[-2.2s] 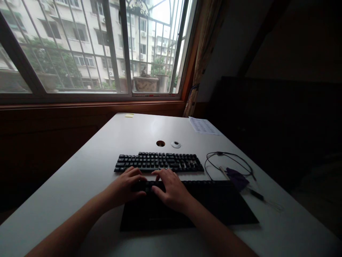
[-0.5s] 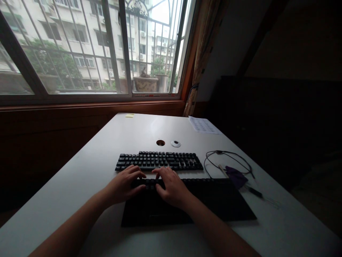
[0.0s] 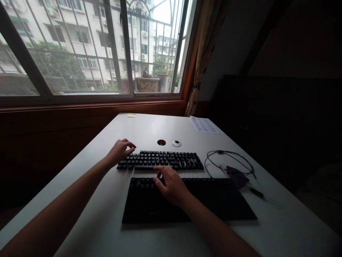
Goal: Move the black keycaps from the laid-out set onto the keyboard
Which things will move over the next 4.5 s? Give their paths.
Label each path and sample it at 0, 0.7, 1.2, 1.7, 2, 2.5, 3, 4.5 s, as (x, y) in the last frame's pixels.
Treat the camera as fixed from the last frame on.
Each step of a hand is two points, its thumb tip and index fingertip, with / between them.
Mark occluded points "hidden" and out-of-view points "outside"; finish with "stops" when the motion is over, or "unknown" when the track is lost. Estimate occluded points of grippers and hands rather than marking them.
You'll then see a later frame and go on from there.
black keycap: (142, 152) (142, 151) (139, 146) (145, 166) (146, 170) (147, 172) (149, 176) (149, 180)
left hand: (135, 149)/(135, 149) (144, 152)/(142, 151) (141, 146)/(139, 146) (144, 167)/(146, 165) (145, 173)/(148, 171) (146, 177)/(145, 166) (148, 183)/(146, 171) (148, 185)/(152, 167)
right hand: (156, 180)/(154, 171) (162, 170)/(160, 167) (163, 169)/(160, 165) (162, 171)/(159, 167) (162, 172)/(159, 169) (157, 175)/(155, 173) (153, 179)/(151, 175) (153, 184)/(150, 179)

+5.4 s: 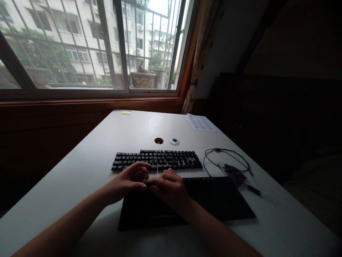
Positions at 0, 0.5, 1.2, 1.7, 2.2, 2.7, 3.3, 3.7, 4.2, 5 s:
black keycap: (148, 184) (148, 185) (148, 186) (153, 177) (155, 184) stops
left hand: (146, 188)/(150, 168) (145, 189)/(150, 166) (145, 191)/(150, 167) (145, 181)/(148, 168) (145, 190)/(151, 178) (146, 191)/(151, 180) stops
right hand: (151, 187)/(149, 183) (151, 188)/(148, 183) (150, 189)/(148, 184) (156, 180)/(155, 175) (160, 189)/(159, 185) stops

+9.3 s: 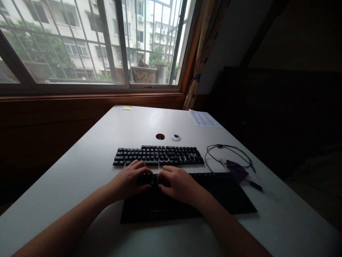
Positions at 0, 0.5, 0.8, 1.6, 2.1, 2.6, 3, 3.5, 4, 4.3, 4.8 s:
left hand: (148, 185)/(152, 175) (147, 185)/(151, 175) (147, 185)/(152, 176) (147, 185)/(152, 175) (148, 185)/(152, 176) (147, 185)/(152, 176) (147, 185)/(152, 175) (142, 169)/(142, 168) (134, 147)/(134, 147) (136, 143)/(136, 143) (144, 146)/(143, 144)
right hand: (162, 186)/(161, 183) (161, 187)/(161, 184) (160, 186)/(161, 181) (158, 182)/(159, 177) (160, 182)/(159, 177) (162, 182)/(158, 174) (162, 182)/(159, 174) (160, 182)/(158, 173) (163, 182)/(159, 171) (162, 181)/(159, 171) (163, 174)/(161, 171)

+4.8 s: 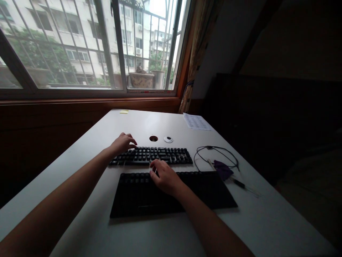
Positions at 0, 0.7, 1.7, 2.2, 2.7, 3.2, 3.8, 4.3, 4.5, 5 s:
black keycap: (136, 148) (134, 146) (152, 176) (152, 177) (151, 173) stops
left hand: (138, 147)/(137, 146) (137, 146)/(135, 146) (151, 182)/(152, 178) (152, 182)/(153, 179) (142, 183)/(147, 172) (143, 183)/(146, 174) stops
right hand: (152, 172)/(151, 169) (153, 169)/(152, 169) (168, 155)/(164, 161) (168, 155)/(163, 161) (165, 157)/(162, 161) (160, 164)/(159, 165) (152, 179)/(152, 174) (153, 180)/(152, 172) (153, 180)/(152, 171) (155, 180)/(151, 169)

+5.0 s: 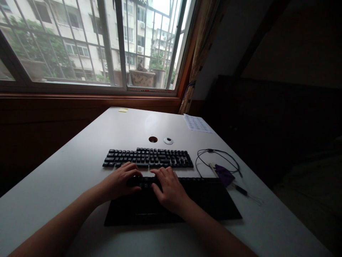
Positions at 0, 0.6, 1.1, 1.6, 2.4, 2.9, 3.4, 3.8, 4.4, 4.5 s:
left hand: (139, 187)/(142, 179) (139, 187)/(142, 179) (139, 188)/(142, 179) (139, 188)/(141, 179) (139, 187)/(142, 178) (138, 183)/(141, 175) (138, 183)/(142, 175) (138, 184)/(142, 175) (133, 150)/(132, 151) (135, 147)/(133, 148)
right hand: (154, 185)/(150, 173) (156, 185)/(152, 171) (157, 184)/(152, 171) (156, 185)/(152, 171) (156, 183)/(151, 172) (154, 192)/(149, 183) (152, 191)/(149, 184) (153, 191)/(149, 184) (167, 173)/(160, 164) (169, 172)/(163, 163)

